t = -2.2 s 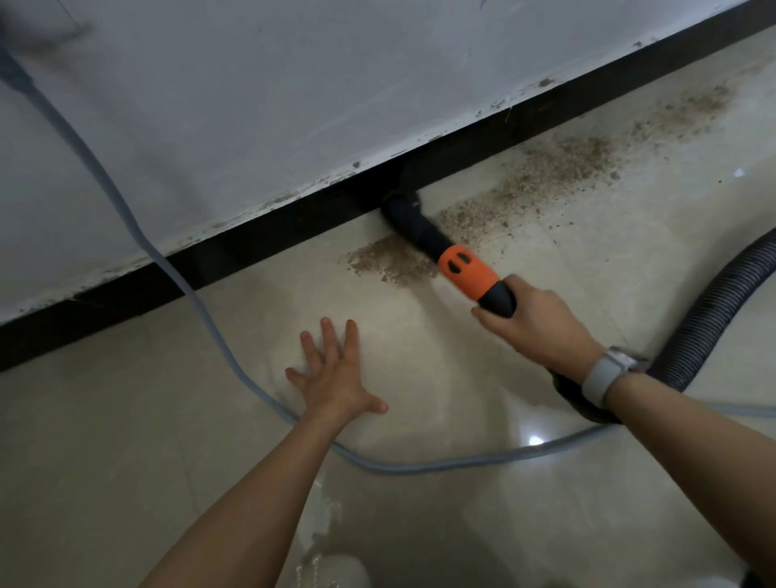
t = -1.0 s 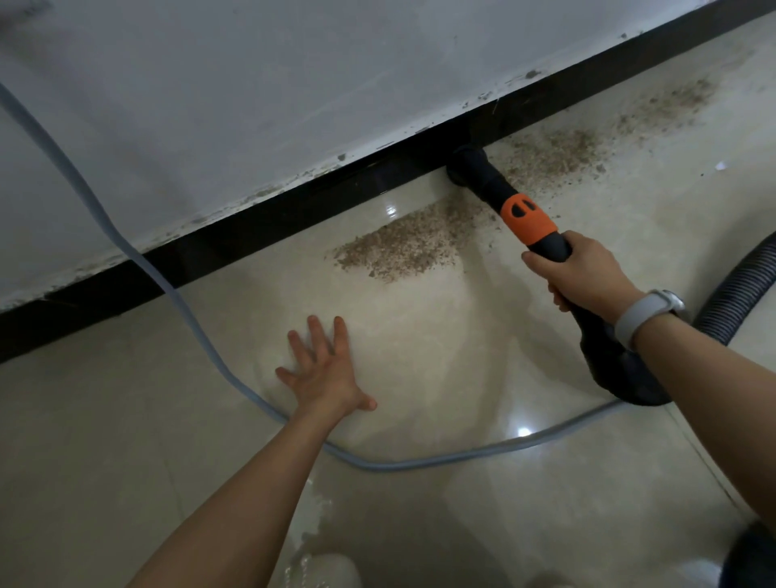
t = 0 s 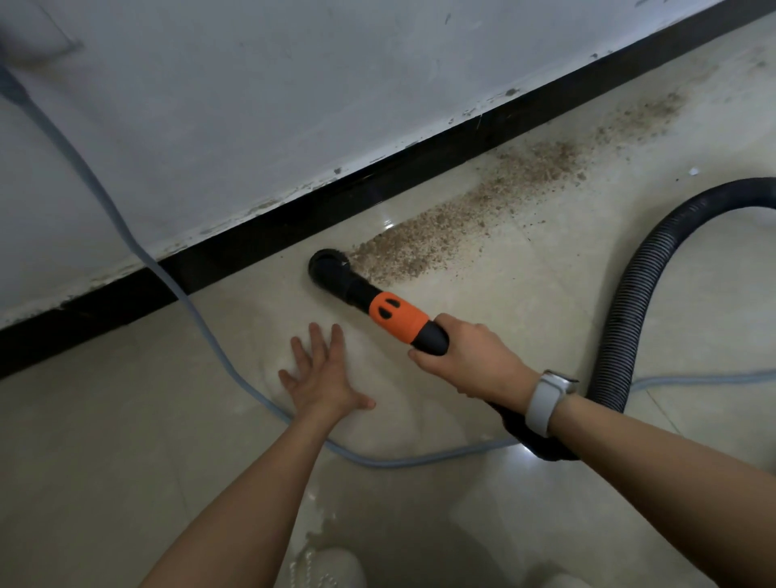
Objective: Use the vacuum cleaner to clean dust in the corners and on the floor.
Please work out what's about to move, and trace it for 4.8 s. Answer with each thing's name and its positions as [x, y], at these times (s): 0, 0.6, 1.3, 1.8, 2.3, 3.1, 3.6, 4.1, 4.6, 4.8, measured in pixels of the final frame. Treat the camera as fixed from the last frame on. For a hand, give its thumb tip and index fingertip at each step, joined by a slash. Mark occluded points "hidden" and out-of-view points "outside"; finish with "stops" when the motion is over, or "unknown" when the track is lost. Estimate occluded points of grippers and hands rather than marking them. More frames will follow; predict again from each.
black and orange vacuum wand with brush nozzle and hose: [399, 318] [436, 288] [344, 300] [418, 271] [378, 321] [345, 356] [408, 366] [423, 341] [352, 344] [346, 311]
left hand: [372, 401]/[331, 323] [373, 401]/[330, 323] [373, 398]/[328, 328] [373, 398]/[327, 327] [311, 365]/[304, 345] [313, 318]/[323, 329] [377, 320]/[372, 334] [395, 295]/[386, 308] [321, 308]/[323, 320] [316, 277]/[323, 292]
right hand: [407, 349]/[427, 341] [439, 323]/[460, 322] [358, 326]/[377, 314] [418, 304]/[440, 300] [385, 354]/[410, 347] [349, 392]/[373, 378] [409, 403]/[436, 396] [422, 377]/[446, 371] [362, 377]/[384, 365] [360, 337]/[377, 326]

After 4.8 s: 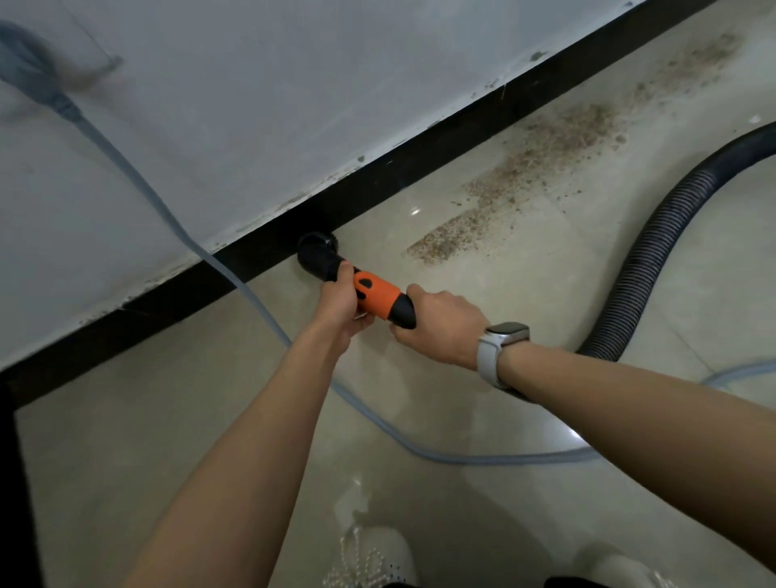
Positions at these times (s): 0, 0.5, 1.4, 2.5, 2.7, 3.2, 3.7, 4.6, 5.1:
black and orange vacuum wand with brush nozzle and hose: [377, 296] [418, 313] [438, 322] [486, 338] [501, 324] [489, 306] [510, 278] [514, 252] [547, 218]
left hand: [346, 265]/[354, 280] [386, 273]/[382, 287] [412, 279]/[408, 293] [454, 291]/[437, 302] [474, 275]/[453, 286] [462, 261]/[440, 272] [489, 234]/[469, 246] [493, 208]/[490, 231] [532, 177]/[519, 201]
right hand: [392, 320]/[408, 309] [424, 342]/[445, 334] [449, 356]/[469, 349] [492, 377]/[511, 372] [504, 361]/[524, 360] [493, 344]/[506, 341] [510, 311]/[526, 310] [511, 283]/[536, 290] [549, 258]/[569, 277]

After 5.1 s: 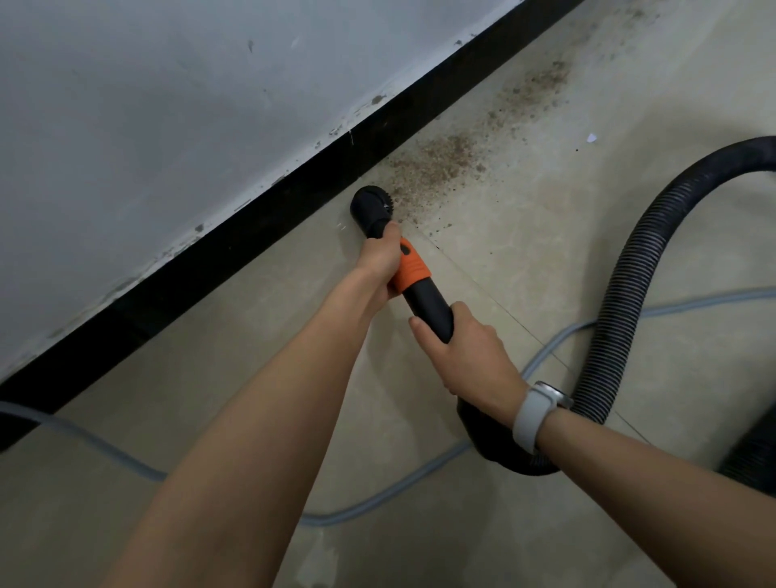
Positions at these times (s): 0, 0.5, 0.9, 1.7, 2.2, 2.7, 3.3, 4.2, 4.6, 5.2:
black and orange vacuum wand with brush nozzle and hose: [410, 267] [341, 384] [405, 372] [435, 298] [415, 329] [410, 409] [467, 369] [414, 314] [434, 392] [564, 345]
left hand: [391, 224]/[390, 245] [317, 336]/[329, 350] [378, 325]/[384, 341] [412, 253]/[418, 272] [387, 282]/[395, 299] [375, 360]/[383, 373] [436, 316]/[437, 333] [388, 269]/[395, 285] [401, 340]/[407, 357] [548, 291]/[545, 315]
right hand: [407, 316]/[436, 329] [361, 447]/[396, 436] [421, 439]/[456, 446] [443, 351]/[471, 361] [427, 388]/[459, 390] [436, 479]/[472, 475] [484, 437]/[514, 445] [432, 370]/[461, 373] [461, 456]/[490, 456] [565, 406]/[585, 432]

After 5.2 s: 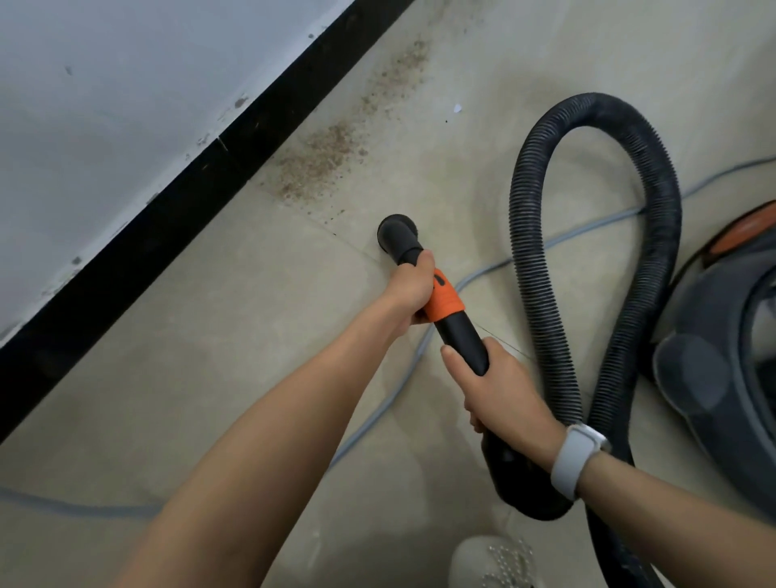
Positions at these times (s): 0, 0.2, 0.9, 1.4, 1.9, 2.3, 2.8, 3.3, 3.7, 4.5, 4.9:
black and orange vacuum wand with brush nozzle and hose: [441, 297] [412, 302] [293, 217] [296, 200] [316, 189] [336, 203] [421, 207] [416, 225] [410, 215] [396, 197] [401, 166]
left hand: [425, 253]/[431, 275] [394, 259]/[398, 280] [268, 217]/[267, 236] [243, 210]/[249, 227] [286, 168]/[303, 188] [311, 181]/[320, 191] [328, 256]/[287, 221] [356, 246]/[352, 212] [316, 266]/[280, 222] [318, 263]/[287, 227] [328, 257]/[280, 202]
right hand: [442, 348]/[464, 366] [416, 354]/[440, 369] [312, 259]/[337, 264] [321, 237]/[349, 237] [335, 214]/[362, 219] [345, 216]/[341, 181] [419, 225]/[423, 207] [424, 246]/[424, 216] [403, 212]/[398, 197] [379, 205]/[389, 183] [382, 172]/[397, 155]

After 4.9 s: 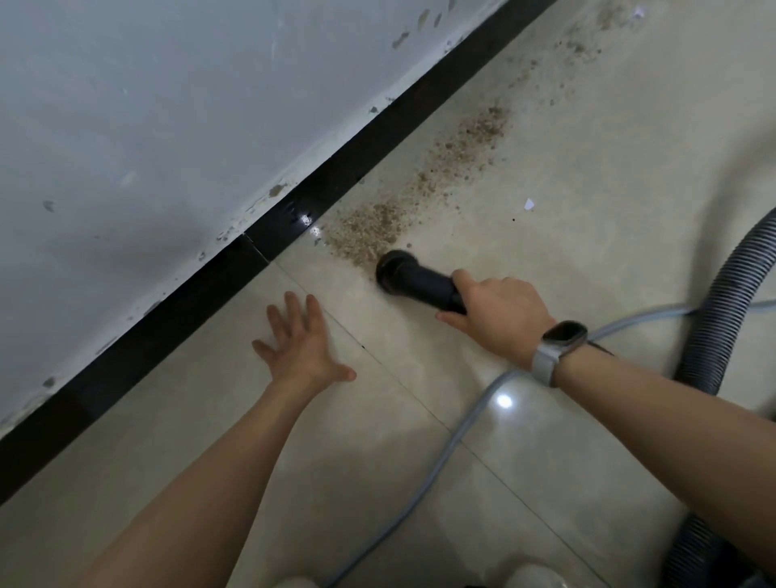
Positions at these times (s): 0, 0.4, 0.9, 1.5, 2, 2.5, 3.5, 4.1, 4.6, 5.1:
black and orange vacuum wand with brush nozzle and hose: [458, 296] [454, 257] [422, 256] [385, 245] [377, 281] [433, 207] [448, 331] [539, 303] [572, 255] [537, 410]
left hand: [352, 370]/[305, 294] [353, 373]/[298, 295] [353, 372]/[290, 294] [355, 370]/[286, 294] [356, 368]/[285, 297] [355, 370]/[285, 294] [354, 370]/[284, 295] [388, 369]/[347, 304] [390, 372]/[348, 302] [374, 368]/[349, 302]
right hand: [435, 303]/[455, 276] [432, 260]/[456, 238] [400, 261]/[418, 238] [364, 249]/[380, 224] [328, 292]/[321, 260] [411, 215]/[424, 187] [396, 340]/[396, 300] [511, 309]/[526, 277] [544, 257]/[567, 239] [494, 422]/[484, 379]

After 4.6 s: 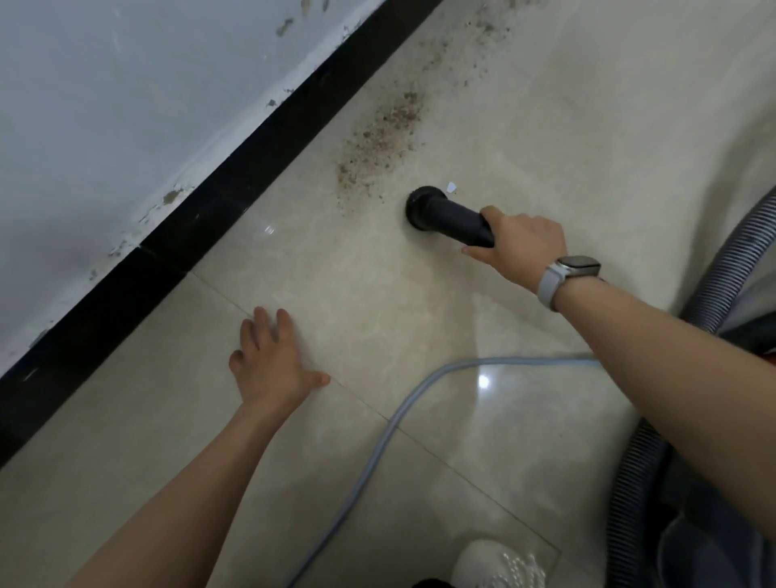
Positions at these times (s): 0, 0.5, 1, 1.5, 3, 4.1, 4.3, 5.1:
black and orange vacuum wand with brush nozzle and hose: [490, 233] [466, 389] [504, 227] [469, 236] [429, 163] outside hidden hidden
left hand: [327, 371]/[275, 305] [309, 369]/[276, 305] [338, 344]/[290, 282] [352, 348]/[308, 256] [350, 349]/[292, 259] unknown
right hand: [463, 238]/[485, 217] [425, 408]/[415, 366] [477, 236]/[499, 219] [442, 245]/[449, 220] [407, 171]/[422, 147] [431, 0]/outside unknown

